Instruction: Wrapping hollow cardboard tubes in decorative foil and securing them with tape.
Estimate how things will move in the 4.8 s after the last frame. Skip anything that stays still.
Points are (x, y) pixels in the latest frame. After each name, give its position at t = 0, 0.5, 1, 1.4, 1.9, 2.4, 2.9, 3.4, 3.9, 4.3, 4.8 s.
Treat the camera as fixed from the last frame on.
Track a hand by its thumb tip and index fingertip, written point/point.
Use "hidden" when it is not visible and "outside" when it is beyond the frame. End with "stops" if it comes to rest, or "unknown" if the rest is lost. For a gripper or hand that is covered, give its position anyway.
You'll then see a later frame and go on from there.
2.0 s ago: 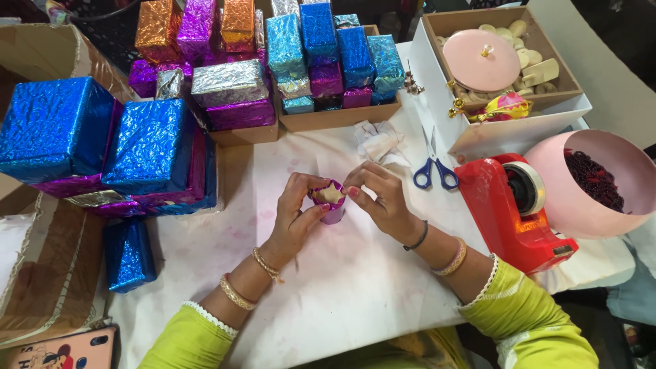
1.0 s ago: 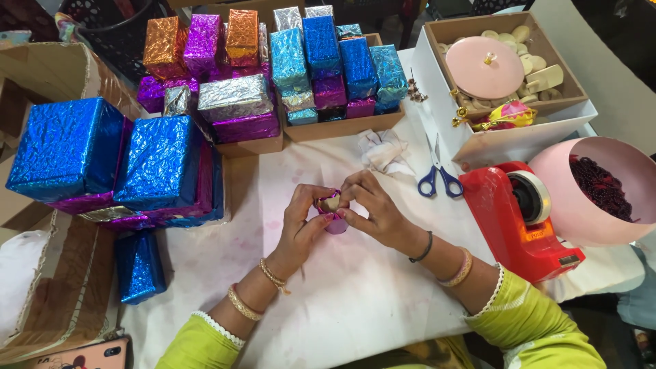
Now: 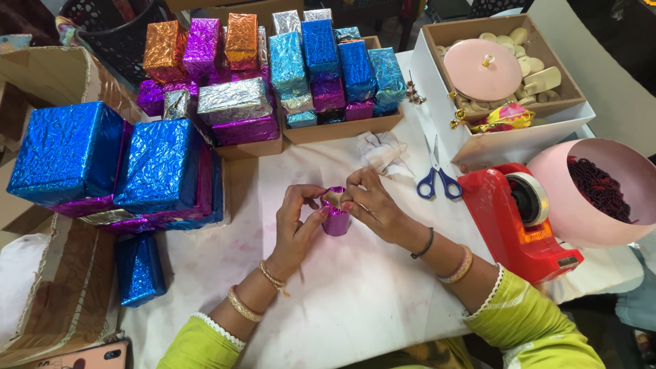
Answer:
magenta foil-wrapped cardboard tube: (335, 213) (336, 214) (335, 215) (333, 214) (338, 208) (355, 194) (353, 199) (352, 207) (340, 212) (333, 204) (334, 206)
left hand: (324, 208)/(322, 192) (323, 209)/(326, 197) (319, 211)/(324, 201) (319, 209)/(324, 203) (316, 200)/(313, 178) (336, 213)/(330, 185) (343, 215)/(337, 186) (347, 216)/(335, 183) (344, 214)/(324, 174) (347, 218)/(309, 170) (346, 223)/(323, 173)
right hand: (344, 208)/(347, 204) (342, 211)/(344, 206) (340, 214)/(336, 204) (335, 227)/(332, 212) (356, 184)/(352, 187) (378, 162)/(368, 162) (372, 168)/(364, 165) (365, 172)/(357, 173) (357, 180)/(350, 183) (347, 204)/(344, 176) (340, 214)/(338, 185)

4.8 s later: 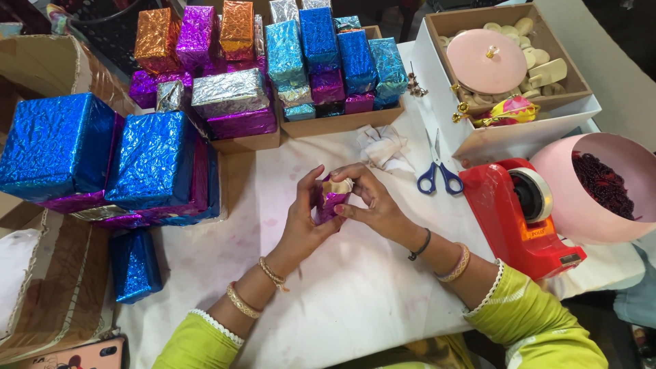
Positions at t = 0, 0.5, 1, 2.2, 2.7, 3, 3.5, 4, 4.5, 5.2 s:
magenta foil-wrapped cardboard tube: (332, 201) (332, 207) (332, 208) (328, 214) (326, 214) (327, 217) (328, 218) (322, 217) stops
left hand: (345, 218)/(321, 167) (348, 222)/(326, 174) (347, 227)/(325, 178) (319, 209)/(325, 190) (316, 210)/(327, 192) stops
right hand: (338, 210)/(337, 180) (338, 220)/(340, 205) (364, 193)/(357, 180) (339, 207)/(342, 186) (338, 205)/(344, 196) (337, 213)/(341, 203) (335, 219)/(345, 198) (333, 217)/(335, 213) stops

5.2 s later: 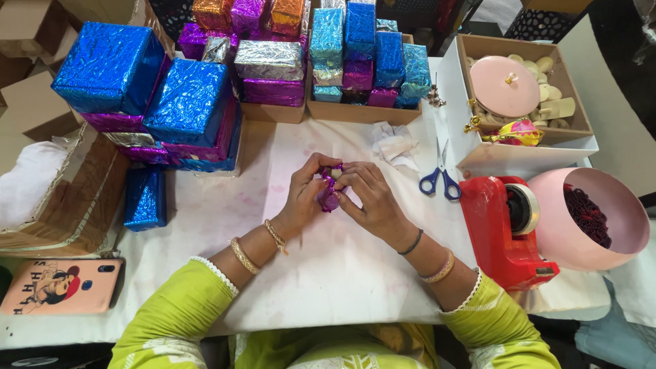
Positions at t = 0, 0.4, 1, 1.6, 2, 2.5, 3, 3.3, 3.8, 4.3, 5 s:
right hand: (338, 196)/(340, 185) (339, 196)/(342, 185) (337, 197)/(340, 184) (336, 198)/(340, 185) (337, 198)/(340, 184) (337, 198)/(339, 184) (337, 198)/(340, 184) (336, 199)/(340, 185) (340, 193)/(350, 171) (341, 191)/(353, 179) (342, 192)/(346, 188)

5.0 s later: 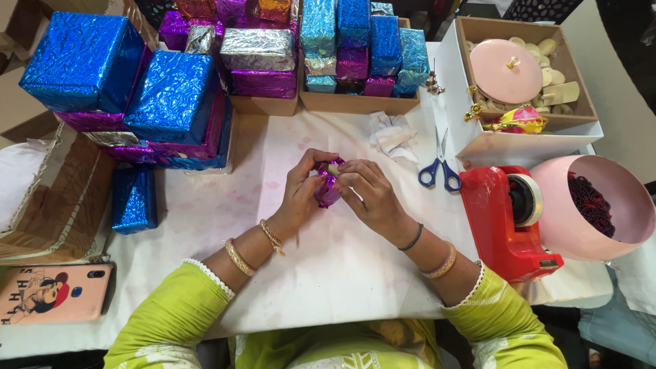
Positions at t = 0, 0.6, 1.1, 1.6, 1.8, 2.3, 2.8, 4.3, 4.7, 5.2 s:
left hand: (318, 181)/(334, 160) (319, 182)/(335, 161) (318, 181)/(334, 160) (319, 181)/(335, 160) (318, 181)/(334, 160) (318, 181)/(334, 160) (318, 182)/(334, 160) (318, 188)/(318, 168) (328, 191)/(331, 179) (331, 192)/(331, 181)
right hand: (337, 187)/(341, 183) (337, 189)/(341, 185) (336, 191)/(338, 184) (337, 192)/(339, 184) (336, 192)/(338, 184) (337, 193)/(338, 185) (337, 193)/(337, 185) (338, 190)/(341, 182) (343, 187)/(346, 170) (344, 184)/(346, 178)

